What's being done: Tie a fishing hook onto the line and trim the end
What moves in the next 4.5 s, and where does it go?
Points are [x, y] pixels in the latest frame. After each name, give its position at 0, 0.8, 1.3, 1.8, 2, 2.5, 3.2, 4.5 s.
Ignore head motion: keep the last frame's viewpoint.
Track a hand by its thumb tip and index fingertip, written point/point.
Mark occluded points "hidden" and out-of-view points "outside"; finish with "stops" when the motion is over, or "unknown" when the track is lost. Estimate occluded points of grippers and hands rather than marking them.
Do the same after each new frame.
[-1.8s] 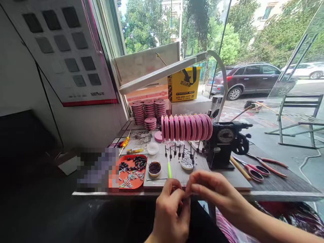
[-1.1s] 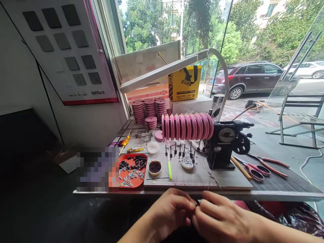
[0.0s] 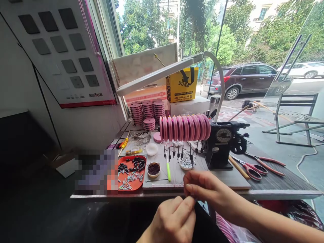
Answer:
thin fishing line with small tackle: [186, 193] [192, 205] [183, 196] [208, 218] [209, 218] [210, 218] [212, 220] [221, 225]
left hand: [190, 212]/[199, 213] [196, 213]/[197, 217] [187, 211]/[200, 213] [211, 224]/[205, 224] [213, 225]/[207, 223] [213, 225]/[207, 222] [214, 226]/[207, 222] [223, 231]/[224, 234]
right hand: [183, 185]/[192, 193] [195, 217]/[198, 232] [181, 191]/[184, 197] [220, 239]/[209, 237] [224, 241]/[215, 241] [228, 230]/[220, 236] [219, 235]/[216, 242] [232, 223]/[233, 234]

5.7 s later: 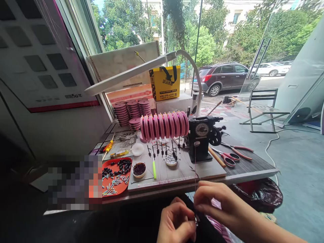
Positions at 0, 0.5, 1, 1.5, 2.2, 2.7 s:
thin fishing line with small tackle: [195, 216] [196, 218] [192, 215] [193, 214] [190, 200] [162, 205]
left hand: [195, 225]/[195, 223] [190, 238]/[196, 226] [196, 218]/[192, 219] [198, 217]/[193, 220] [194, 204]/[190, 213] [165, 211]/[157, 219]
right hand: [196, 205]/[200, 213] [193, 210]/[198, 222] [195, 217]/[198, 222] [201, 199]/[206, 212] [196, 188]/[198, 199] [171, 196]/[166, 199]

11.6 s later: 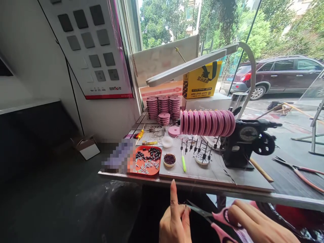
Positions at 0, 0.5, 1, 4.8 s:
thin fishing line with small tackle: [185, 206] [185, 205] [186, 206] [189, 211]
left hand: [184, 205]/[172, 184] [184, 203]/[167, 182] [184, 209]/[169, 186] [192, 213]/[185, 195]

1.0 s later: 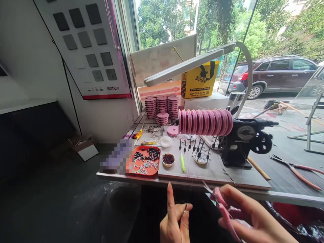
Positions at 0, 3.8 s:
left hand: [184, 209]/[167, 187] [191, 213]/[184, 195]
right hand: [210, 208]/[212, 204] [256, 178]/[252, 182]

